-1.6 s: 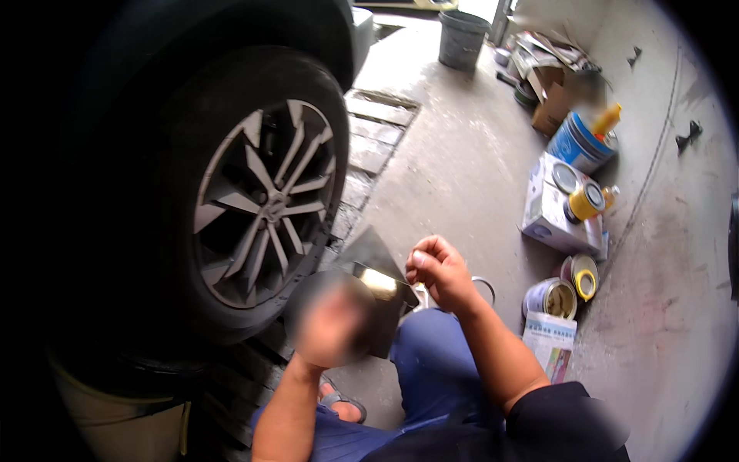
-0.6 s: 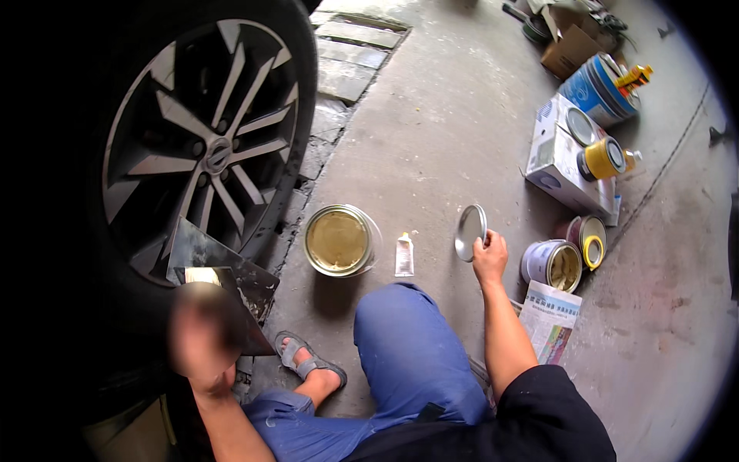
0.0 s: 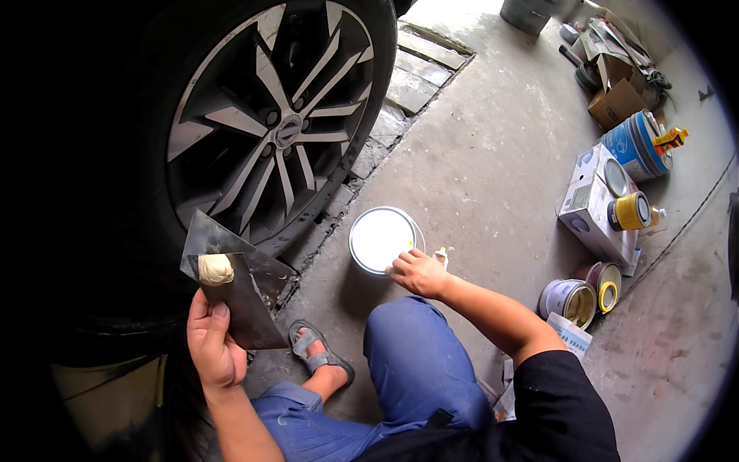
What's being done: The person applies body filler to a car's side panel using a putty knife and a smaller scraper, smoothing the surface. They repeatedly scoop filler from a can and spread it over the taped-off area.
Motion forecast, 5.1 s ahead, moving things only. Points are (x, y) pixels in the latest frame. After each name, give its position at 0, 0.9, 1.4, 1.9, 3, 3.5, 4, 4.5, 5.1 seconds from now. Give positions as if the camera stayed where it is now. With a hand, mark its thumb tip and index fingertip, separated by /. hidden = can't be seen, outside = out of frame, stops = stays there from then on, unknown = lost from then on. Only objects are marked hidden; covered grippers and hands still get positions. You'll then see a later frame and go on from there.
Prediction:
dark rectangular metal scraper: (240, 301) (260, 295) (316, 259) (325, 261) (331, 263) (317, 268) (302, 342) (283, 404) (185, 450)
smudged shiny metal scraper: (233, 254) (254, 248) (291, 216) (293, 217) (299, 217) (288, 218) (251, 313) (256, 347) (229, 443)
white hardener tube with yellow tip: (441, 256) (444, 254) (371, 275) (345, 279) (350, 278) (403, 238) (396, 227) (391, 237) (391, 237)
left hand: (222, 306)/(219, 274) (244, 297)/(243, 269) (304, 263)/(305, 241) (310, 263)/(304, 245) (317, 264)/(310, 243) (303, 267)/(306, 242) (284, 351)/(283, 319) (271, 411)/(263, 380) outside/(180, 434)
right hand: (401, 280)/(394, 273) (448, 242)/(455, 238) (378, 251)/(372, 229) (356, 254)/(347, 232) (361, 253)/(355, 236) (410, 215)/(411, 190) (387, 221)/(392, 214) (299, 341)/(285, 321) (231, 445)/(216, 423)

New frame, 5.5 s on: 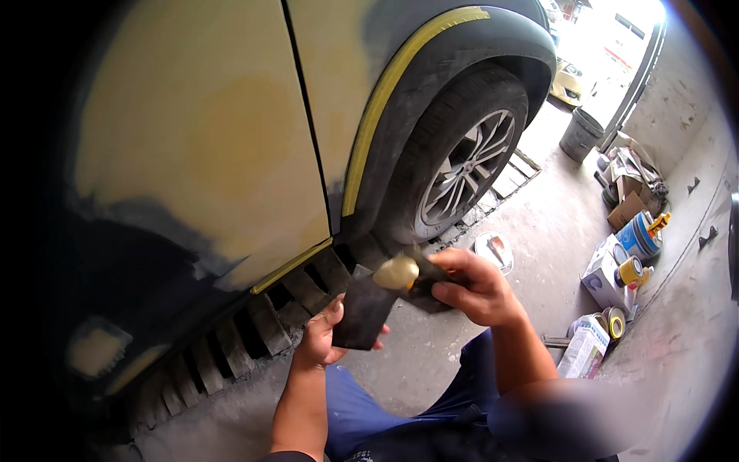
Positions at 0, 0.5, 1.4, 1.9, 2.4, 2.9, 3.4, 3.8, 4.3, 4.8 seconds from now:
dark rectangular metal scraper: (366, 311) (356, 312) (358, 350) (364, 317) (360, 351) (342, 306) (361, 348) (357, 305) (349, 353) (333, 309)
smudged shiny metal scraper: (423, 282) (398, 267) (385, 302) (393, 343) (379, 312) (355, 295) (385, 303) (389, 333) (358, 325) (362, 283)
left hand: (335, 308)/(372, 297) (329, 316)/(365, 292) (311, 333)/(361, 322) (348, 335)/(356, 321) (317, 337)/(367, 324) (321, 315)/(340, 291) (317, 331)/(370, 323) (338, 338)/(364, 289) (309, 339)/(361, 325) (317, 318)/(334, 291)
right hand: (429, 297)/(416, 266) (418, 308)/(392, 285) (425, 324)/(390, 317) (392, 332)/(383, 302) (418, 327)/(382, 314) (386, 325)/(362, 304) (423, 321)/(390, 313) (397, 330)/(392, 303) (403, 340)/(367, 331) (383, 320)/(359, 299)

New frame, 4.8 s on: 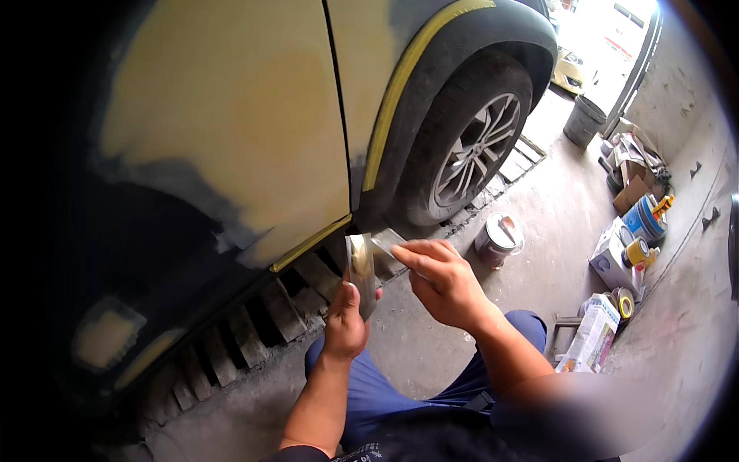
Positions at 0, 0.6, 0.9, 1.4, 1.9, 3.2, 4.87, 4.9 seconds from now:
dark rectangular metal scraper: (361, 276) (375, 309) (371, 274) (379, 320) (364, 271) (361, 284) (376, 320) (377, 320)
smudged shiny metal scraper: (393, 246) (404, 258) (403, 311) (400, 286) (378, 259) (417, 323) (395, 274) (396, 271)
left hand: (347, 284)/(361, 259) (332, 291)/(384, 276) (356, 298)/(380, 265) (337, 300)/(389, 287) (360, 289)/(358, 260) (328, 295)/(364, 260) (328, 300)/(384, 290) (329, 301)/(386, 291)
right hand: (413, 283)/(390, 260) (443, 278)/(423, 259) (414, 307)/(406, 280) (429, 296)/(402, 280) (411, 288)/(388, 267) (425, 316)/(419, 293) (432, 297)/(401, 288) (434, 294)/(404, 285)

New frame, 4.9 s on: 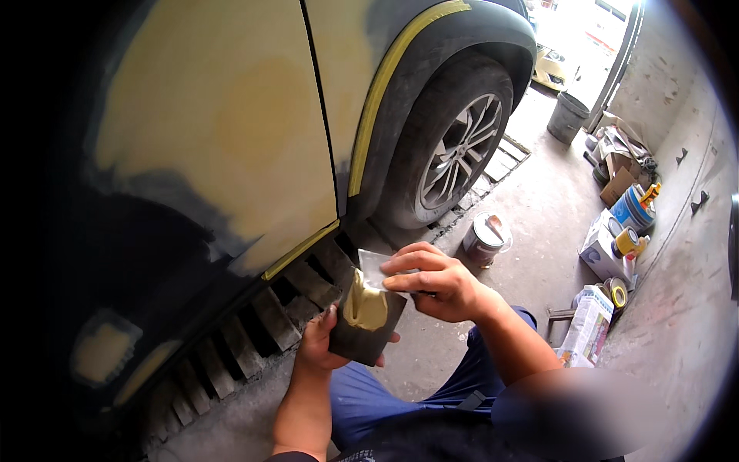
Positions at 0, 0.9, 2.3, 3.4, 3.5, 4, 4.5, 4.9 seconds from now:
dark rectangular metal scraper: (366, 321) (367, 321) (352, 288) (343, 282) (344, 287) (352, 301) (364, 308) (367, 304)
smudged shiny metal scraper: (381, 271) (382, 292) (393, 323) (357, 273) (364, 288) (430, 272) (417, 272) (424, 263)
left hand: (318, 305)/(372, 292) (324, 309)/(376, 300) (324, 303)/(355, 271) (329, 292)/(342, 266) (318, 292)/(344, 269) (315, 302)/(360, 277) (337, 307)/(369, 293) (334, 305)/(369, 282)
right hand: (419, 293)/(389, 284) (418, 309)/(389, 299) (405, 319)/(395, 291) (392, 299)/(368, 280) (401, 305)/(373, 289) (445, 286)/(432, 261) (435, 296)/(422, 274) (437, 283)/(424, 261)

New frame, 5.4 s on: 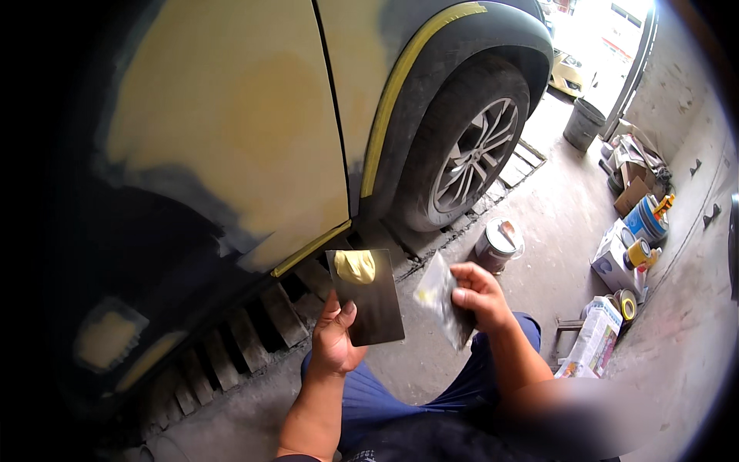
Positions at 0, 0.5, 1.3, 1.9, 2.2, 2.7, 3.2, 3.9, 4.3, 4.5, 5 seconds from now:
dark rectangular metal scraper: (366, 297) (376, 311) (357, 289) (365, 311) (369, 288) (365, 329) (353, 295) (162, 257) (153, 263) stops
smudged shiny metal scraper: (445, 300) (422, 278) (370, 267) (423, 272) (401, 319) (382, 296) (373, 270) (330, 133) (276, 90) (272, 112) (293, 126)
left hand: (353, 306)/(356, 273) (358, 309)/(383, 294) (364, 302)/(355, 286) (318, 307)/(369, 287) (363, 321)/(370, 280) (320, 317)/(374, 308) (341, 311)/(354, 279) (174, 293)/(158, 257) (162, 284)/(150, 259) stops
right hand: (450, 293)/(441, 270) (439, 285)/(427, 257) (401, 300)/(379, 280) (439, 293)/(425, 271) (407, 309)/(399, 286) (418, 316)/(386, 304) (398, 305)/(377, 283) (348, 180)/(327, 129) (298, 138)/(264, 99) (295, 155)/(263, 125) (312, 170)/(278, 137)

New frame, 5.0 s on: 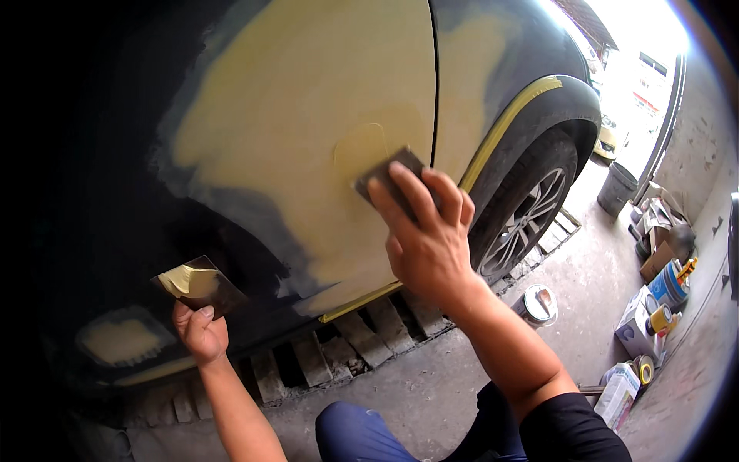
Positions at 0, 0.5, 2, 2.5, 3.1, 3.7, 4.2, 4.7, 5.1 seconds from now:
dark rectangular metal scraper: (200, 290) (203, 289) (212, 289) (324, 312) (381, 338) (355, 316) (242, 286) (203, 278) (204, 279)
smudged shiny metal scraper: (391, 181) (384, 213) (403, 217) (389, 303) (412, 318) (415, 269) (429, 213) (398, 165) (378, 183)
left hand: (204, 314)/(198, 281) (207, 315)/(200, 281) (219, 319)/(212, 278) (325, 349)/(309, 299) (367, 347)/(370, 316) (345, 339)/(334, 305) (242, 319)/(221, 288) (199, 301)/(192, 277) (201, 302)/(193, 277)
right hand: (402, 230)/(377, 191) (395, 248)/(374, 220) (407, 253)/(403, 217) (424, 328)/(404, 304) (429, 308)/(416, 283) (426, 316)/(417, 284) (426, 249)/(429, 213) (395, 204)/(389, 161) (376, 222)/(367, 184)

